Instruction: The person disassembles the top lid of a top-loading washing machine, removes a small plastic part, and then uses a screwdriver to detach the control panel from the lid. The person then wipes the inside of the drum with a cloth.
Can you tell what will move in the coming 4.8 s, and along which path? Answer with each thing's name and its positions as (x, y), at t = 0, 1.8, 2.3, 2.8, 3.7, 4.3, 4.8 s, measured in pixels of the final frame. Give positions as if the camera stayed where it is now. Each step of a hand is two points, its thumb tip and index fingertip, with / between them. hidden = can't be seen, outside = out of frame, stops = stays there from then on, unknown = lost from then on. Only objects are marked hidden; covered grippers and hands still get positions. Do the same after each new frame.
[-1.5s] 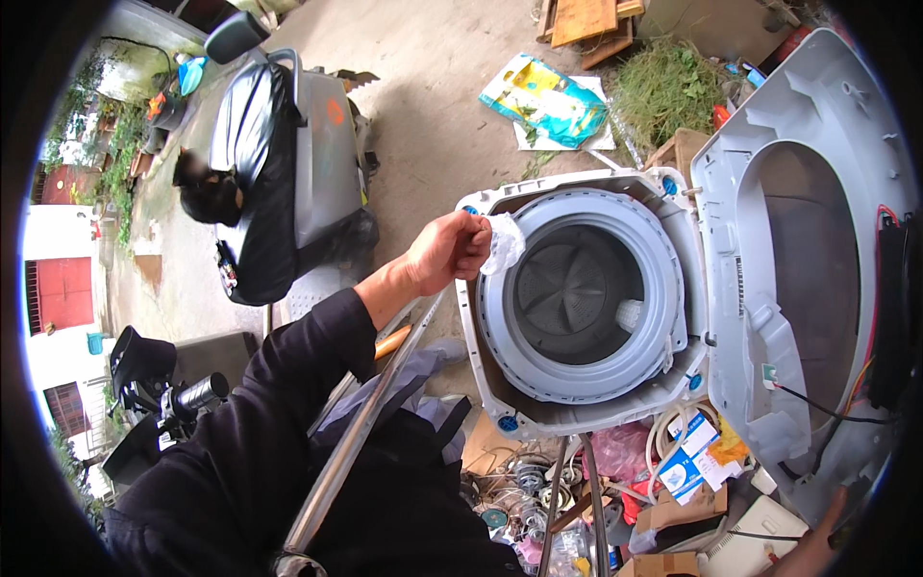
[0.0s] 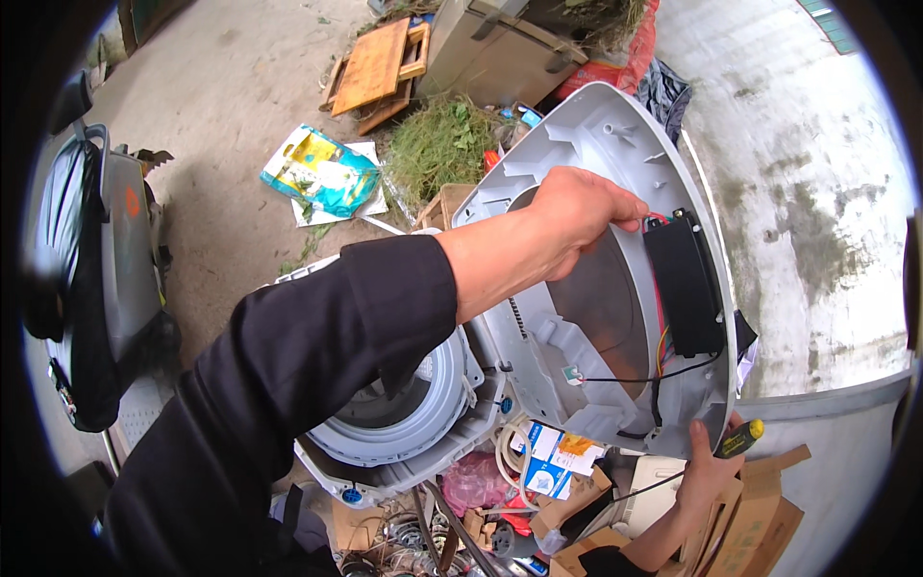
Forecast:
long screwdriver with yellow-black handle: (707, 460) (707, 460) (708, 460) (706, 461) (704, 464) (703, 462) (672, 566)
left hand: (641, 207)/(637, 213) (648, 222)/(637, 223) (652, 224)/(635, 223) (652, 223)/(644, 225) (655, 223)/(609, 245) (644, 223)/(624, 230) (642, 229)/(615, 236)
right hand: (696, 425)/(722, 410) (692, 424)/(720, 409) (693, 423)/(720, 409) (694, 422)/(723, 410) (693, 423)/(721, 411) (695, 424)/(725, 407) (708, 562)/(706, 533)

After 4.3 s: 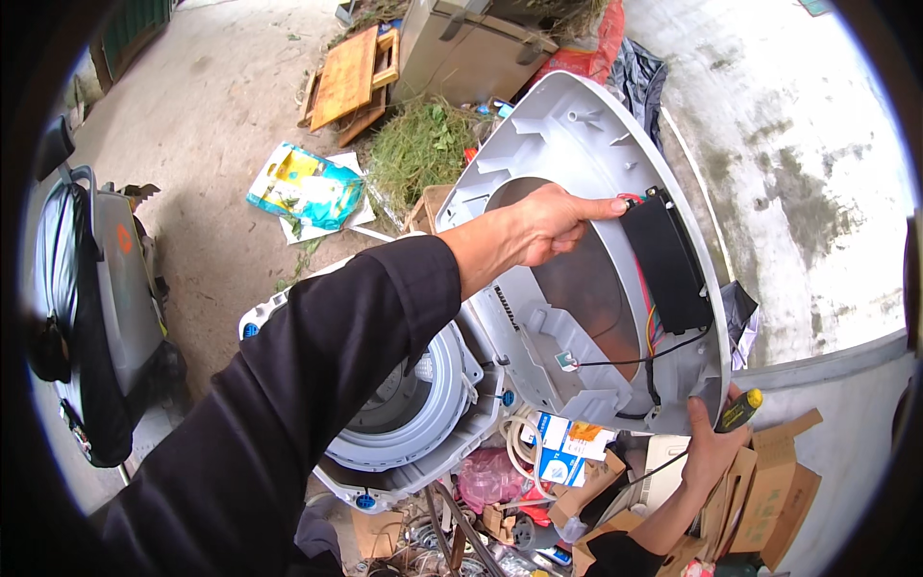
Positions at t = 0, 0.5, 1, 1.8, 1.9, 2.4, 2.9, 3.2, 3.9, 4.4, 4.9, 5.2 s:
long screwdriver with yellow-black handle: (707, 437) (678, 546) (711, 497) (700, 462) (702, 461) (710, 459) (687, 473) (664, 490) (436, 365) (373, 322) (358, 311) (348, 316)
right hand: (695, 400)/(724, 381) (714, 541)/(710, 511) outside (675, 576)/(710, 558) (677, 576)/(711, 557) (702, 545)/(701, 550) (629, 556)/(651, 544) (588, 533)/(634, 567) (346, 420)/(355, 422) (295, 375)/(297, 353) (266, 372)/(288, 333) (269, 375)/(290, 358)

